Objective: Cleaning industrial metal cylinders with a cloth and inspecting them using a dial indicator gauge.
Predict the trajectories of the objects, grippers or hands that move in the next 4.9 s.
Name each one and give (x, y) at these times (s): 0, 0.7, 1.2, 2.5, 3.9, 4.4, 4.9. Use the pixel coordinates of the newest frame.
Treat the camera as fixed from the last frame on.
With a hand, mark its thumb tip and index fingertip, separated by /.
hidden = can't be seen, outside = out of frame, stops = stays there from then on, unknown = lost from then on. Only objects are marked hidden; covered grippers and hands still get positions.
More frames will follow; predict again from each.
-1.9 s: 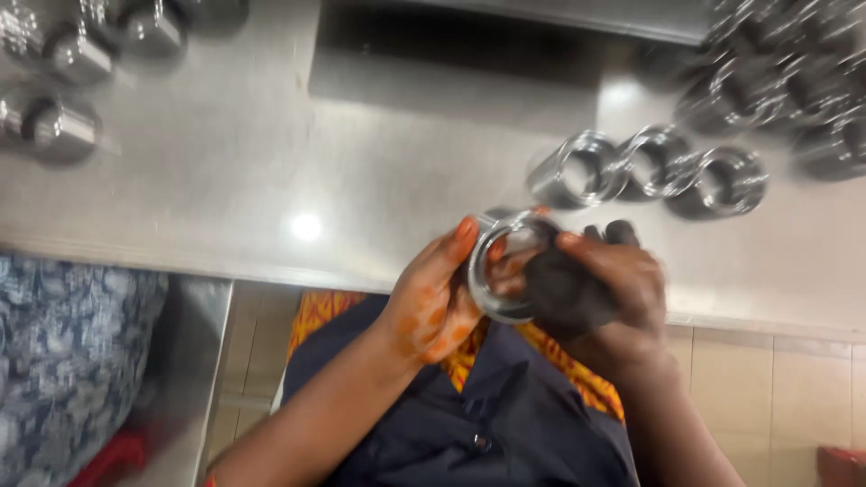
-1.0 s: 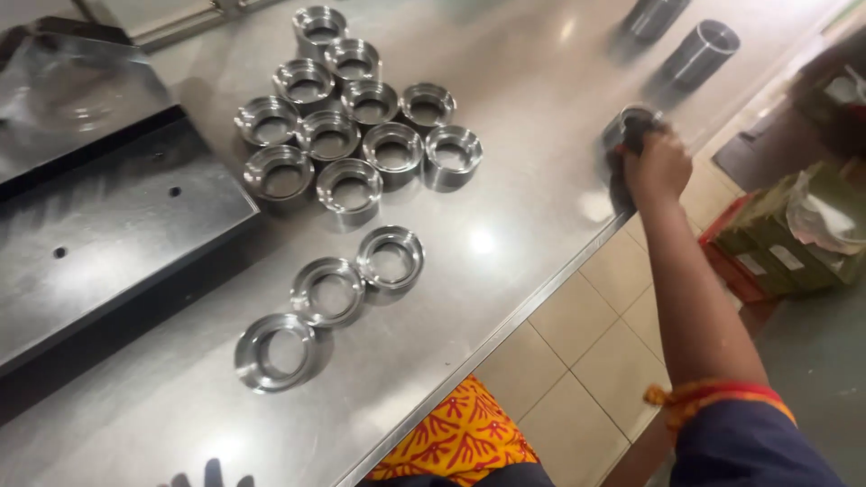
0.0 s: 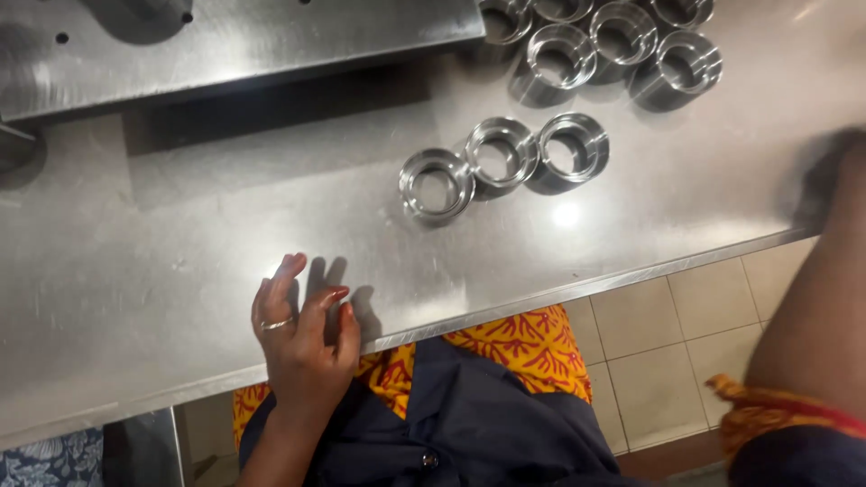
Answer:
dark cloth: (835, 144) (713, 142) hidden (490, 188) (584, 113) stops
steel cylinder: (436, 185) (398, 240) (356, 250) (464, 210) hidden hidden hidden
steel cylinder: hidden hidden hidden outside outside (27, 245) (27, 245)
left hand: (345, 309)/(341, 295) (406, 247)/(402, 235) (299, 220)/(352, 219) (428, 271)/(404, 234) outside outside outside

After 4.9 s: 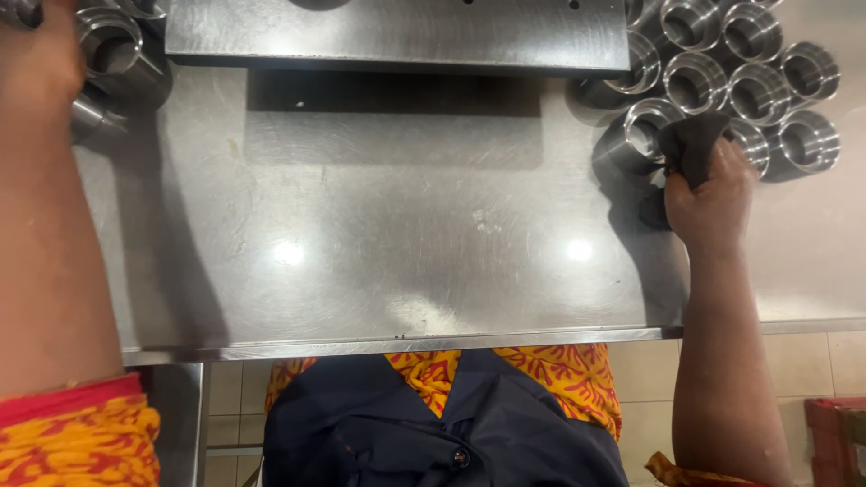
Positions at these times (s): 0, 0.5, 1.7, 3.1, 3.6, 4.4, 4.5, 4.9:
steel cylinder: (122, 54) (126, 58) (183, 114) stops
left hand: outside (118, 2)/outside (115, 110)/(23, 65) (66, 82)/outside (75, 87)/outside (64, 84)/outside stops
right hand: (686, 174)/(678, 147) (688, 171)/(681, 148) (674, 171)/(679, 138) (662, 167)/(676, 133) stops

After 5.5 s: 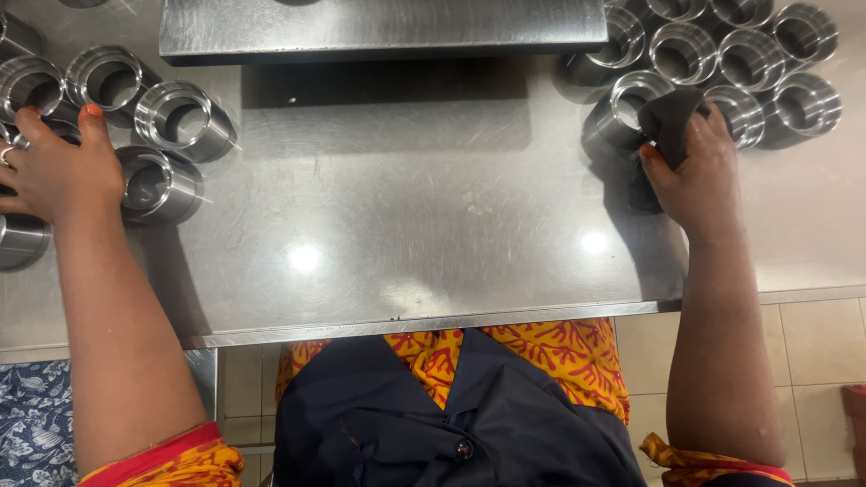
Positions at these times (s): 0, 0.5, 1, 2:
left hand: (91, 111)/(27, 114) (85, 112)/(26, 116) (88, 110)/(27, 114) (175, 123)/(83, 134)

